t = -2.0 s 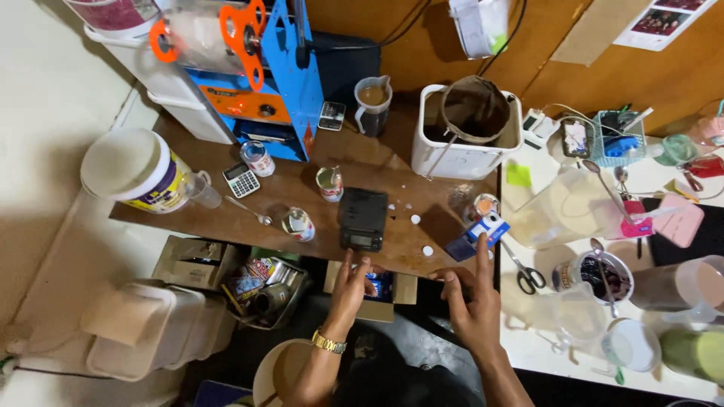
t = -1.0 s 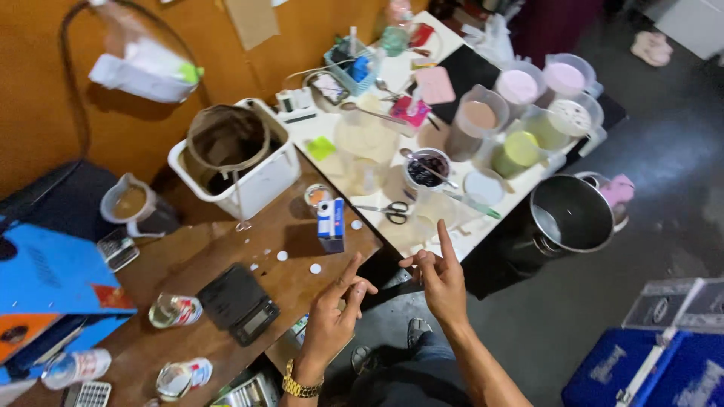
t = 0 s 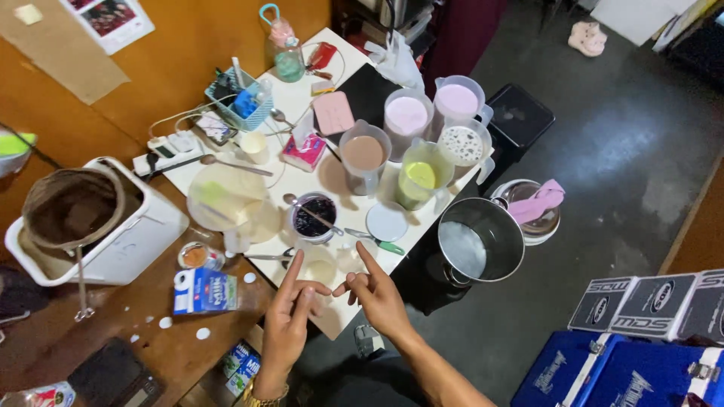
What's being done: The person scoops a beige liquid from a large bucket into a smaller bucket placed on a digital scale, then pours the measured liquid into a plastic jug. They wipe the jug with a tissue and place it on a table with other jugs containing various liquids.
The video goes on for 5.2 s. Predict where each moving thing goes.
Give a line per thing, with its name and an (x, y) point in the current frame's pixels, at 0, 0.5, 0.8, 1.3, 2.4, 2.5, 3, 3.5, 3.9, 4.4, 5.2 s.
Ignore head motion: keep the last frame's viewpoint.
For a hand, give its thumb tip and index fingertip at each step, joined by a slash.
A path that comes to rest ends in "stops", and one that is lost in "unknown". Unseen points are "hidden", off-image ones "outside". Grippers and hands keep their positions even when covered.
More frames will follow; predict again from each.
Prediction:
left hand: (311, 289)/(302, 254) (387, 266)/(378, 245) (381, 261)/(380, 247) (317, 276)/(316, 263) (348, 256)/(353, 251) (347, 253)/(355, 248) (315, 265)/(324, 267) (214, 357)/(220, 338) outside outside outside/(139, 398)
right hand: (349, 277)/(359, 242) (416, 244)/(418, 226) (411, 240)/(406, 229) (350, 245)/(344, 231) (378, 233)/(379, 214) (380, 233)/(381, 215) (348, 233)/(345, 214) (245, 313)/(233, 286) (186, 378)/(168, 341) outside/(140, 368) (193, 380)/(204, 332)

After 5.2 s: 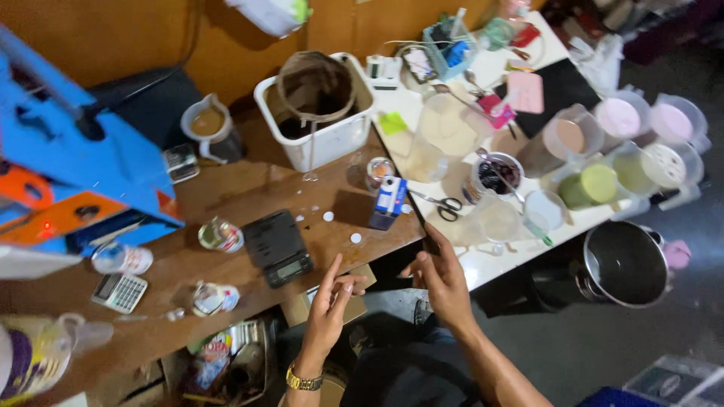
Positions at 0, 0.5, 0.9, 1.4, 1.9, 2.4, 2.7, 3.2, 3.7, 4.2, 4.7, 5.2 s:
clear plastic measuring jug: (493, 222) (476, 212) (468, 216) (397, 372) outside outside outside outside outside outside outside outside
left hand: (349, 285)/(340, 256) (409, 259)/(412, 245) (423, 276)/(420, 262) outside/(399, 401) outside outside outside outside outside outside outside outside
right hand: (420, 256)/(430, 223) (478, 238)/(493, 228) (483, 234)/(477, 241) (436, 362)/(441, 372) outside outside outside outside outside outside outside outside

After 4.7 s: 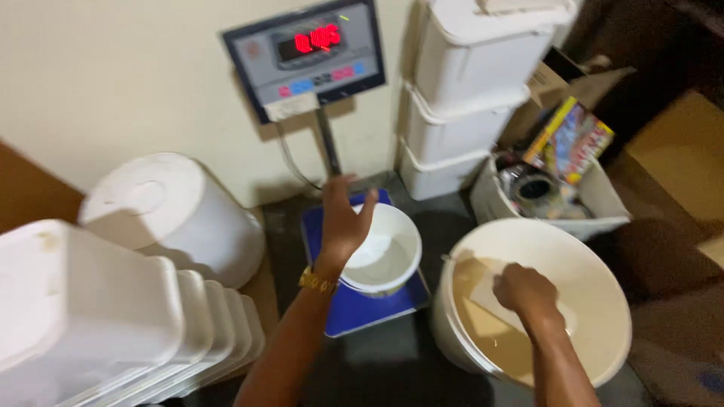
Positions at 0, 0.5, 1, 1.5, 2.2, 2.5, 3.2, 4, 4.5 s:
clear plastic measuring jug: (498, 296) (506, 298) (512, 306) (509, 296) (507, 308) (494, 297) (503, 283) (533, 277) (518, 246)
small white bucket: (380, 249) (380, 249) (380, 249) (380, 249) (380, 249) (380, 249) (380, 249) (406, 265) (398, 253)
left hand: (365, 185)/(344, 169) (311, 108)/(262, 109) (320, 101)/(282, 111) (449, 304)/(430, 281) (461, 307)/(445, 273) (450, 280)/(432, 250) (404, 261)/(392, 247) (389, 268)/(371, 249) (364, 258)/(338, 247)
right hand: (495, 277)/(508, 284) (496, 275)/(504, 282) (504, 283)/(515, 287) (503, 281)/(514, 279) (501, 293)/(502, 296) (475, 300)/(486, 297) (521, 282)/(518, 290) (584, 278)/(571, 287) (575, 241)/(577, 256)

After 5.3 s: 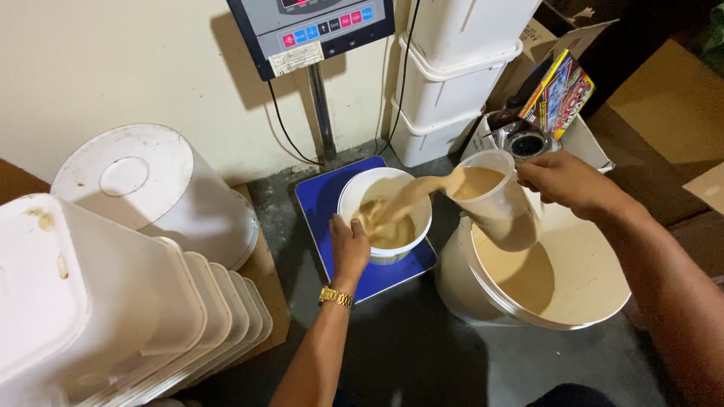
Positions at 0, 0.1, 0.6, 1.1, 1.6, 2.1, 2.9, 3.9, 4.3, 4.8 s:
clear plastic measuring jug: (493, 199) (493, 198) (487, 197) (489, 199) (494, 205) (488, 203) (474, 204) (538, 245) (485, 270) (479, 268)
small white bucket: (385, 214) (384, 213) (387, 216) (397, 218) (401, 219) (396, 220) (386, 220) (401, 220) stops
left hand: (354, 219)/(334, 215) (355, 221)/(334, 216) (368, 241)/(334, 227) (380, 251)/(349, 234) (366, 228)/(339, 218) (365, 225)/(343, 218) (366, 223)/(353, 221) (358, 223)/(337, 218) (363, 226)/(336, 222) (371, 226)/(334, 217)
right hand: (522, 171)/(521, 189) (517, 170)/(518, 187) (505, 167)/(511, 185) (499, 167)/(510, 185) (501, 177)/(511, 191) (483, 170)/(490, 185) (448, 165)/(453, 160) (548, 218)/(560, 232) (488, 253)/(493, 255) (485, 266)/(484, 263)

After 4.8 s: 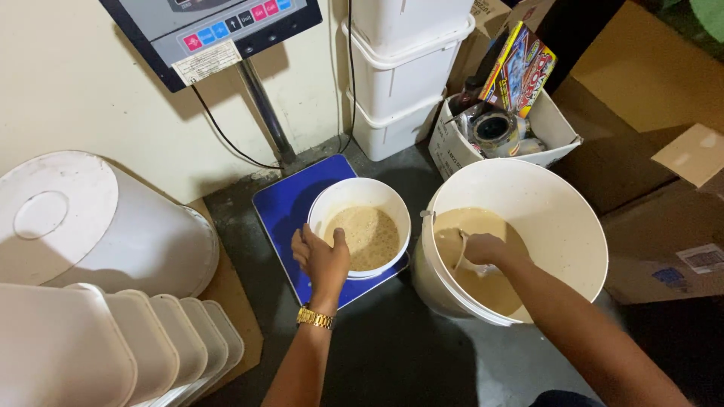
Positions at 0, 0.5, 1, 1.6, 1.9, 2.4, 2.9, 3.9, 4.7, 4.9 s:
clear plastic measuring jug: (466, 254) (461, 241) (463, 241) (486, 229) (495, 218) (473, 202) (464, 198) (456, 196) (460, 183) (464, 176)
left hand: (340, 231)/(302, 227) (348, 231)/(316, 220) (350, 230)/(323, 221) (349, 228)/(324, 219) (349, 229)/(323, 219) (326, 216)/(306, 213) (322, 215)/(309, 220) (324, 218)/(316, 224) (325, 214)/(315, 220) (327, 215)/(316, 218)
right hand: (472, 252)/(470, 249) (480, 251)/(485, 264) (486, 240)/(488, 255) (533, 229)/(526, 252) (552, 214)/(541, 232) (506, 176)/(503, 186) (468, 174)/(482, 184) (445, 176)/(457, 174) (417, 179)/(423, 176) (409, 184)/(417, 185)

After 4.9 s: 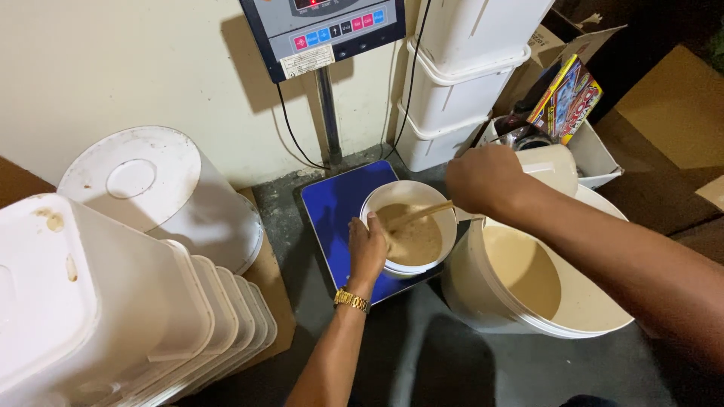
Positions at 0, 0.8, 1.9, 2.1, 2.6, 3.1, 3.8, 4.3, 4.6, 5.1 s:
clear plastic measuring jug: (520, 181) (549, 250) (544, 217) (562, 201) (528, 202) (528, 199) (529, 182) (502, 187) (492, 195) (521, 197)
left hand: (371, 215)/(354, 218) (371, 223)/(342, 214) (365, 221)/(336, 215) (368, 221)/(340, 215) (375, 220)/(346, 215) (379, 221)/(352, 216) (380, 222)/(355, 217) (383, 223)/(356, 218) (379, 232)/(345, 229) (373, 253)/(374, 255)
right hand: (463, 186)/(470, 188) (567, 239)/(557, 236) (586, 216)/(574, 221) (610, 181)/(598, 191) (516, 171)/(529, 179) (510, 169)/(524, 176) (466, 183)/(471, 184) (446, 201)/(450, 207) (501, 190)/(513, 205) (556, 193)/(547, 208)

